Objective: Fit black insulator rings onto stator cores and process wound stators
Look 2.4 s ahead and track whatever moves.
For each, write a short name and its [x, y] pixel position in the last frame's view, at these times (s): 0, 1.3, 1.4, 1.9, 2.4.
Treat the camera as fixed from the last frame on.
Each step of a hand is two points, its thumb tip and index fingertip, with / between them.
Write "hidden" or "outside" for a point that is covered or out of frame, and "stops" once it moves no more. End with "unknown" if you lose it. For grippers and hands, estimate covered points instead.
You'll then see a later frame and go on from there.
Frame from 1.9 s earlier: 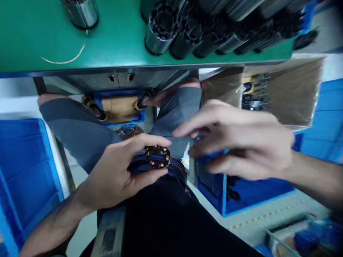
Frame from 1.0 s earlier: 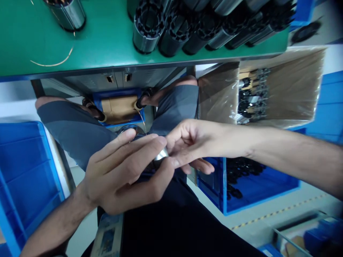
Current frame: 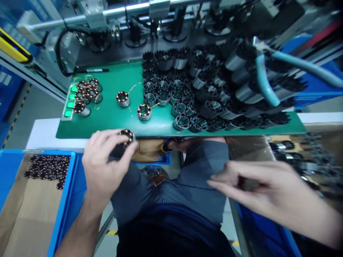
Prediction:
copper-wound stator: [126, 138] [132, 108] stops
copper-wound stator: [81, 109] [183, 170] [198, 158] [190, 178] [191, 189]
left hand: [137, 142]/[134, 142] [161, 183]/[165, 188] [160, 181]/[163, 186] [167, 168]/[167, 178] [165, 171]/[164, 179]
right hand: [205, 189]/[229, 196] [185, 171]/[173, 158] [196, 166]/[184, 149] [182, 190]/[182, 160] [187, 197]/[185, 164]

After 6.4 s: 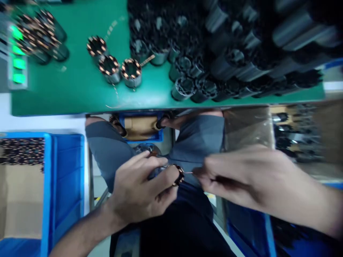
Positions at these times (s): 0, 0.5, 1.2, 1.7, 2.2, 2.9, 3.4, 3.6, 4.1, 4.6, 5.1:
copper-wound stator: [175, 175] [85, 75] [88, 69] stops
copper-wound stator: [54, 46] [54, 46] [141, 149] [187, 147] [183, 156] [186, 170] [168, 175] [163, 171] [156, 162] [160, 164] [155, 168]
left hand: [171, 179]/[178, 173] [84, 80]/[80, 75] [134, 143]/[128, 108] [159, 170]/[163, 175] [168, 161]/[165, 161] [150, 160]/[145, 154] [170, 176]/[164, 159] [174, 174]/[167, 160] [178, 168]/[162, 151] [176, 161]/[168, 154] [166, 161]/[169, 165]
right hand: [195, 175]/[216, 189] [180, 178]/[182, 185] [185, 173]/[166, 147] [190, 149]/[172, 131] [173, 160]/[168, 135] [175, 172]/[171, 135] [162, 175]/[165, 170] [187, 147]/[188, 146] [174, 164]/[180, 170] [164, 166]/[166, 157] [167, 173]/[170, 174]

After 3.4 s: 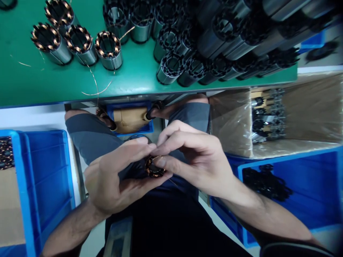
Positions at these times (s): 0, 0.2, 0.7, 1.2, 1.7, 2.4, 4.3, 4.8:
copper-wound stator: [155, 166] [150, 162] [141, 153] [146, 156] [141, 160] [155, 166] [105, 133] [94, 71]
left hand: [158, 167]/[151, 150] [162, 164]/[154, 150] [165, 157]/[146, 141] [163, 151]/[154, 144] [153, 151]/[157, 155] [164, 180]/[169, 156] [117, 138]/[114, 139] outside
right hand: [149, 167]/[152, 161] [173, 135]/[174, 134] [160, 153]/[167, 159] [150, 157]/[152, 147] [154, 163]/[156, 165] [171, 182]/[177, 174] unknown

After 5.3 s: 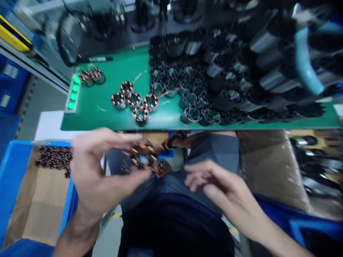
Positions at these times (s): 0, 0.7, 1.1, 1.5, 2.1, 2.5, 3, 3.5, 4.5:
copper-wound stator: [111, 106] [194, 163] [186, 171] [186, 178] [192, 177] [183, 187] [177, 175] [178, 179] [181, 193]
right hand: [190, 189]/[182, 176] [197, 164]/[187, 152] [185, 173]/[182, 155] [183, 184]/[182, 160] [191, 183]/[189, 155] [182, 187]/[184, 176] [189, 185]/[190, 183] [181, 181]/[181, 165] [209, 214]/[211, 200]

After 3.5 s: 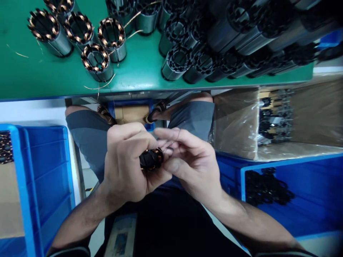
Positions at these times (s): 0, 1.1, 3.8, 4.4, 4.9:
copper-wound stator: [152, 158] [157, 170] [63, 60] stops
copper-wound stator: hidden hidden outside [155, 149] [164, 144]
left hand: [178, 155]/[158, 150] [170, 182]/[170, 166] unknown
right hand: [156, 159]/[156, 137] [190, 194]/[192, 174] unknown

